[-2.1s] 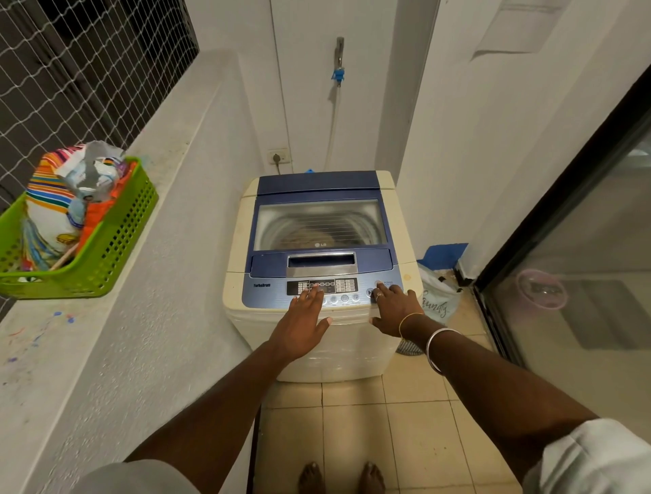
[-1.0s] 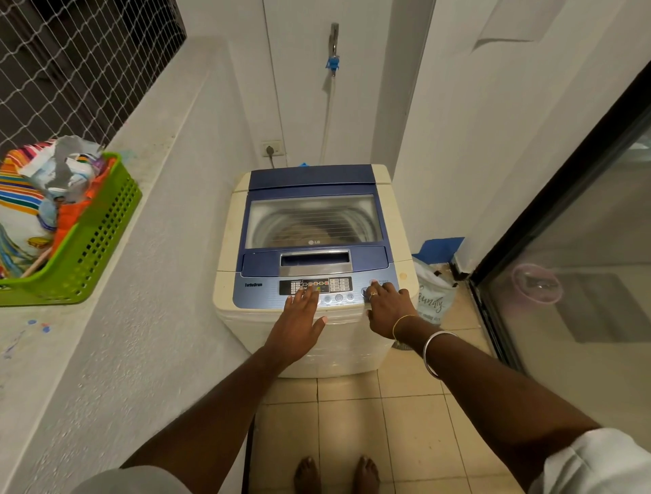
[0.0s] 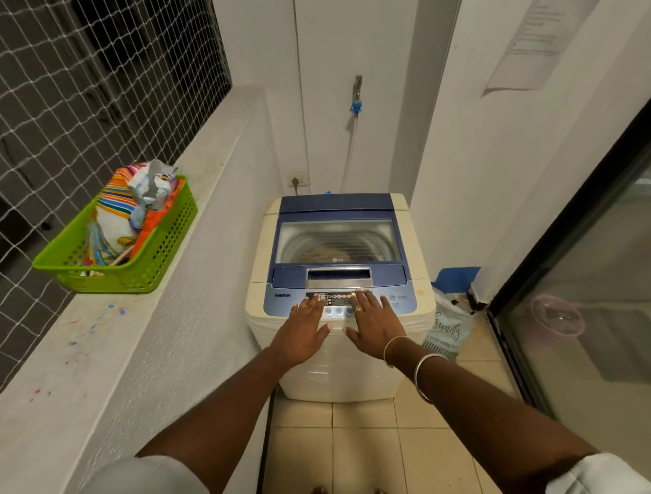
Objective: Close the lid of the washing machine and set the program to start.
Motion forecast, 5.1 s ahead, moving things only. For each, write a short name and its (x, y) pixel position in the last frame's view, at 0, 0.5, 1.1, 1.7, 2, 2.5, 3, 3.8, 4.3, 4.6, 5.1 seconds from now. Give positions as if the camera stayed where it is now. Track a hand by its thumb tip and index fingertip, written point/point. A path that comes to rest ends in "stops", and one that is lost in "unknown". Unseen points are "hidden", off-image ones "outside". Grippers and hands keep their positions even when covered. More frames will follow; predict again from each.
left hand: (329, 323)/(322, 299) (322, 329)/(315, 303) (324, 325)/(317, 299) (325, 328)/(318, 301) (322, 328)/(315, 303) (313, 332)/(306, 307) (309, 326)/(302, 303) (304, 322)/(303, 303) (305, 322)/(304, 301) (310, 320)/(308, 297) (319, 309)/(314, 285)
right hand: (344, 326)/(352, 296) (337, 332)/(349, 299) (335, 328)/(348, 295) (335, 328)/(346, 297) (331, 331)/(340, 303) (319, 342)/(326, 314) (318, 336)/(324, 313) (322, 328)/(321, 310) (336, 328)/(341, 310) (347, 315)/(352, 290) (349, 306)/(356, 278)

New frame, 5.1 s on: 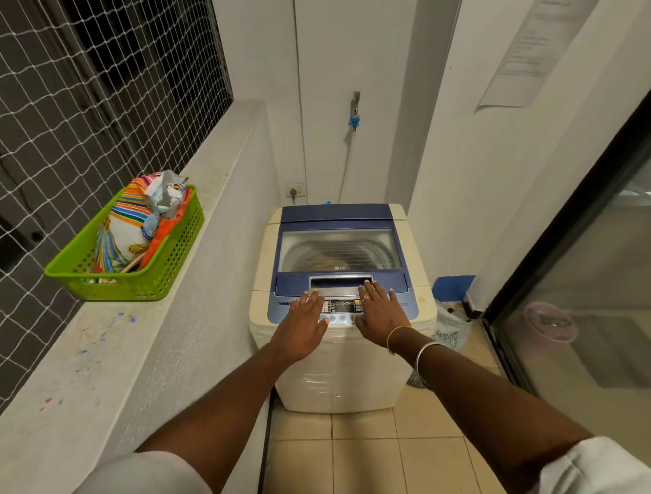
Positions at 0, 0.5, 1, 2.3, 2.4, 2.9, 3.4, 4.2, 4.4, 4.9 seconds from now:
left hand: (326, 316)/(321, 293) (332, 315)/(324, 292) (334, 316)/(326, 293) (338, 319)/(331, 296) (339, 319)/(333, 296) (345, 334)/(340, 311) (351, 340)/(346, 317) (353, 327)/(350, 308) stops
right hand: (355, 313)/(361, 285) (352, 311)/(359, 283) (355, 311)/(362, 283) (354, 313)/(361, 289) (354, 313)/(362, 289) (358, 336)/(362, 310) (371, 336)/(376, 314) (378, 327)/(382, 313) (379, 323)/(383, 313) (373, 322)/(376, 310)

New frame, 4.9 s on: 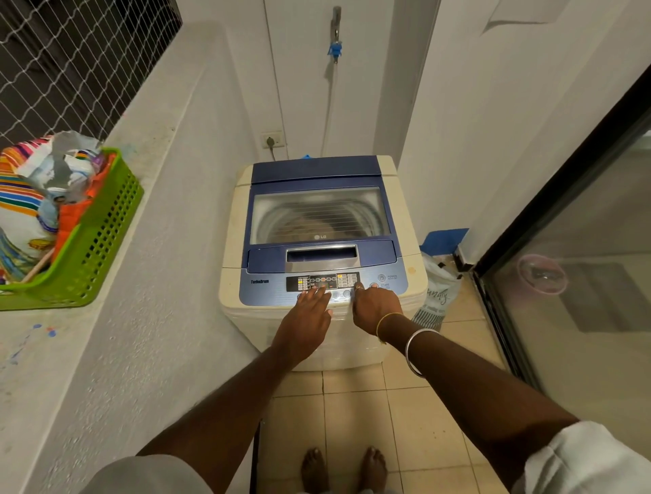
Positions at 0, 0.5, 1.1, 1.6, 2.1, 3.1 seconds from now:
left hand: (329, 308)/(327, 288) (319, 305)/(314, 281) (312, 298)/(294, 259) (313, 292)/(299, 257) (314, 289)/(301, 253) (297, 268)/(286, 233)
right hand: (357, 301)/(361, 287) (354, 292)/(359, 276) (335, 289)/(345, 248) (336, 285)/(347, 245) (337, 280)/(348, 242) (327, 263)/(336, 224)

